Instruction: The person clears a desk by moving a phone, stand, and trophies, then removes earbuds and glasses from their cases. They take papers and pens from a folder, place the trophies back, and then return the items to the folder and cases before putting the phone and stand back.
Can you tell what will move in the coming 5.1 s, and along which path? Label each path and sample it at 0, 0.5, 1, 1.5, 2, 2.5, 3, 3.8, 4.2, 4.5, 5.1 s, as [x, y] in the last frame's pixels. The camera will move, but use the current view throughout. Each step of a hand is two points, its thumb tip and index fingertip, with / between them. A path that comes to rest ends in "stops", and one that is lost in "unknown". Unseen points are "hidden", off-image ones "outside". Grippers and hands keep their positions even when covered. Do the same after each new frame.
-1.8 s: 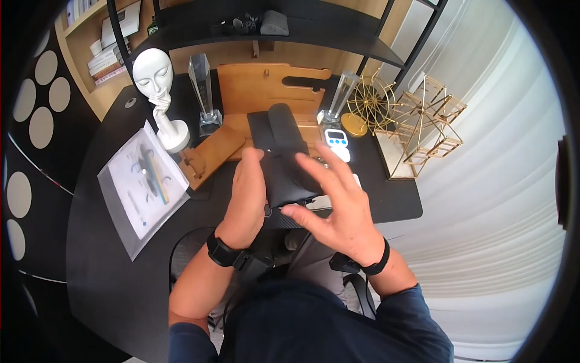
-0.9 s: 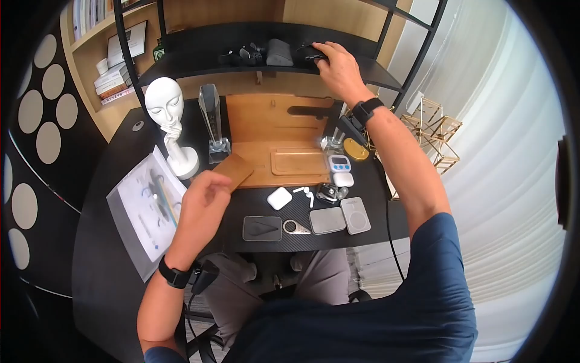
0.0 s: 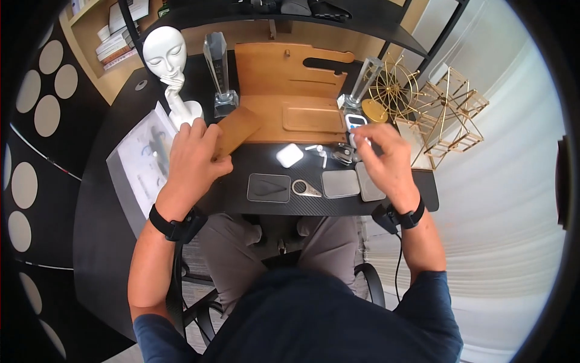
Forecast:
metal tin base with black foam insert: [268, 188] [268, 188] [268, 188] [268, 188] [267, 183] [278, 185] [266, 186] [266, 182] [271, 196] [275, 202] [272, 194]
silver teardrop-shaped ring tool: [305, 189] [305, 189] [305, 189] [305, 189] [297, 185] [293, 174] [275, 182] [266, 178] [269, 191] [271, 198] [269, 192]
left hand: [221, 158]/[218, 135] [271, 173]/[267, 151] [290, 165]/[285, 142] [261, 208]/[268, 170] [261, 202]/[254, 171] [276, 204]/[272, 175] [274, 204]/[274, 174] [264, 183]/[271, 164] [264, 184]/[277, 174] [267, 189]/[284, 177] [263, 175]/[286, 178]
right hand: [360, 140]/[359, 135] [379, 176]/[377, 170] [365, 181]/[363, 173] [330, 201]/[328, 183] [303, 195]/[301, 181] [296, 183]/[299, 163] [282, 193]/[281, 181] [277, 198]/[271, 183] [275, 191]/[278, 181] [276, 193]/[278, 197] [344, 196]/[339, 178]

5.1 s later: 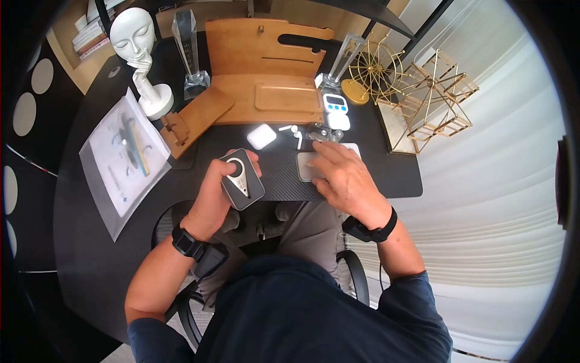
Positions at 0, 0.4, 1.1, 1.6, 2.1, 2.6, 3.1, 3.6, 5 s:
silver tin lid: [307, 166] [304, 172] [235, 175] [222, 170] [236, 174] stops
small wooden tray: [286, 97] [286, 97] [286, 97] [286, 97] [286, 97] [285, 99] [286, 96] [286, 97] [290, 74]
left hand: [230, 158]/[255, 161] [216, 145]/[257, 165] [216, 152]/[248, 156] [205, 153]/[228, 146] [223, 153]/[240, 153] [225, 157]/[238, 151] stops
right hand: [320, 179]/[314, 161] [312, 186]/[316, 168] [236, 190]/[244, 166] [239, 204]/[235, 173] [262, 191]/[255, 171] [314, 104]/[319, 101] [317, 108]/[317, 104] [314, 95]/[326, 99] [324, 70]/[321, 82]

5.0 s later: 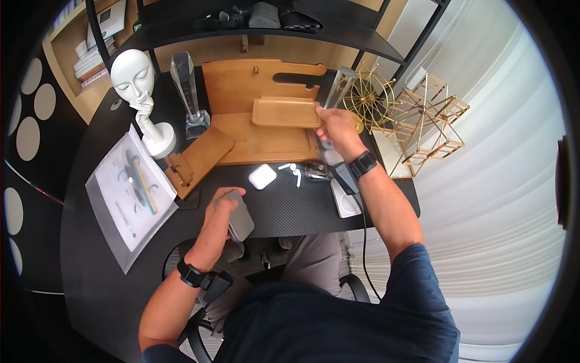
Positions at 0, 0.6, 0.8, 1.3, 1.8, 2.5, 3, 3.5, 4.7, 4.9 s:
silver tin lid: [238, 216] [238, 216] [238, 216] [237, 212] [267, 178] [263, 139] stops
right hand: [318, 106]/[316, 118] [319, 108]/[316, 113] [319, 110]/[317, 110] [319, 130]/[326, 118] [287, 206]/[281, 180] [275, 158]/[273, 154] [272, 152]/[268, 146] [292, 165]/[295, 160] [289, 172]/[292, 160] [298, 204]/[303, 199]

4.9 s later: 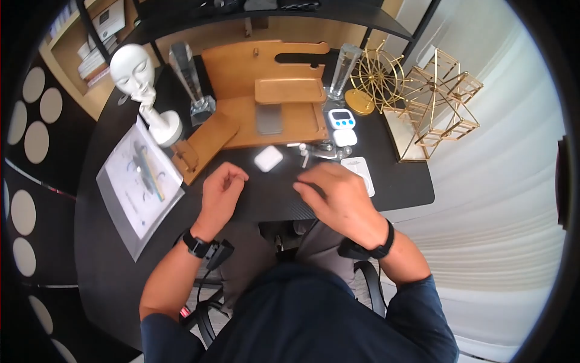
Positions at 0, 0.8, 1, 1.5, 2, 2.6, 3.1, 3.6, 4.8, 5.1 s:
white magnetic power bank: [360, 172] [360, 172] [360, 172] [360, 172] [360, 172] [360, 172] [360, 172] [353, 167] [297, 112] [298, 112]
white earbud charging case: [268, 159] [268, 159] [268, 159] [268, 159] [268, 159] [268, 159] [268, 159] [269, 157] [274, 177] [274, 177]
left hand: [241, 177]/[244, 179] [238, 180]/[239, 191] [245, 185]/[245, 195] [240, 266]/[225, 261] [219, 299]/[200, 292] [212, 261]/[196, 252] [243, 240]/[238, 236] [267, 169]/[255, 149] [275, 185]/[263, 165] [275, 186]/[264, 165]
right hand: [302, 185]/[308, 180] [354, 269]/[359, 269] [355, 263]/[358, 264] [359, 267]/[360, 267] [355, 270]/[358, 271] [353, 244]/[356, 240] [370, 190]/[378, 179] [347, 182]/[363, 154] [292, 122]/[307, 117] [293, 125]/[307, 117]

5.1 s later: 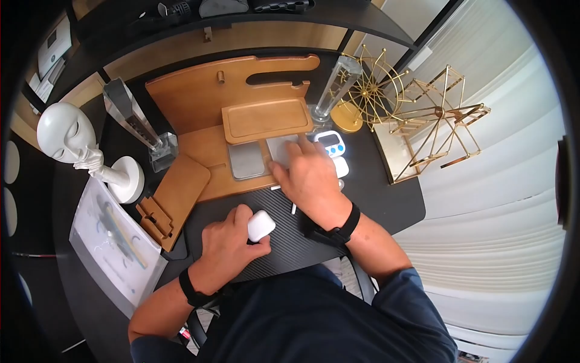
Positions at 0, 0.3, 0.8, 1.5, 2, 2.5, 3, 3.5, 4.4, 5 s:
white earbud charging case: [260, 226] [258, 225] [259, 218] [267, 228] [267, 226] [260, 219] stops
white earbud: [294, 209] [294, 209] [294, 209] [294, 209] [294, 209] [289, 196] [263, 215] [259, 215] stops
left hand: [264, 239]/[248, 220] [265, 237]/[246, 220] [265, 235]/[249, 211] [266, 241]/[258, 221] [264, 241]/[260, 215] [255, 234]/[252, 209] [259, 231]/[249, 207] [261, 230]/[244, 209] [262, 229]/[240, 207] [261, 232]/[249, 208]
right hand: [276, 166]/[292, 153] [283, 166]/[297, 154] [305, 204]/[305, 194] [276, 232]/[271, 218] [293, 216]/[295, 204] [291, 201]/[301, 203] [262, 218]/[269, 209] [257, 216]/[268, 207] [254, 229]/[266, 220] [258, 226]/[259, 210]

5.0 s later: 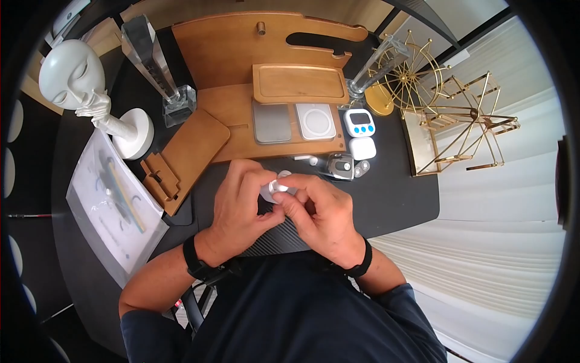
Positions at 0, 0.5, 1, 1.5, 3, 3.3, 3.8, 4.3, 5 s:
white earbud: [307, 159] [307, 159] [307, 159] [304, 163] [283, 189] hidden hidden hidden hidden
left hand: [279, 204]/[272, 176] [277, 203]/[268, 172] [276, 199]/[267, 170] [276, 201]/[269, 172] [277, 209]/[282, 179] [279, 208]/[279, 177] [277, 208]/[280, 176] [281, 205]/[271, 165] [280, 200]/[265, 165]
right hand: [279, 197]/[284, 179] [289, 200]/[298, 187] [317, 167]/[322, 160] [311, 175]/[317, 166] [294, 195]/[296, 186] [342, 176]/[350, 150] [340, 182]/[345, 152] [281, 211]/[285, 185] [282, 186]/[286, 158]

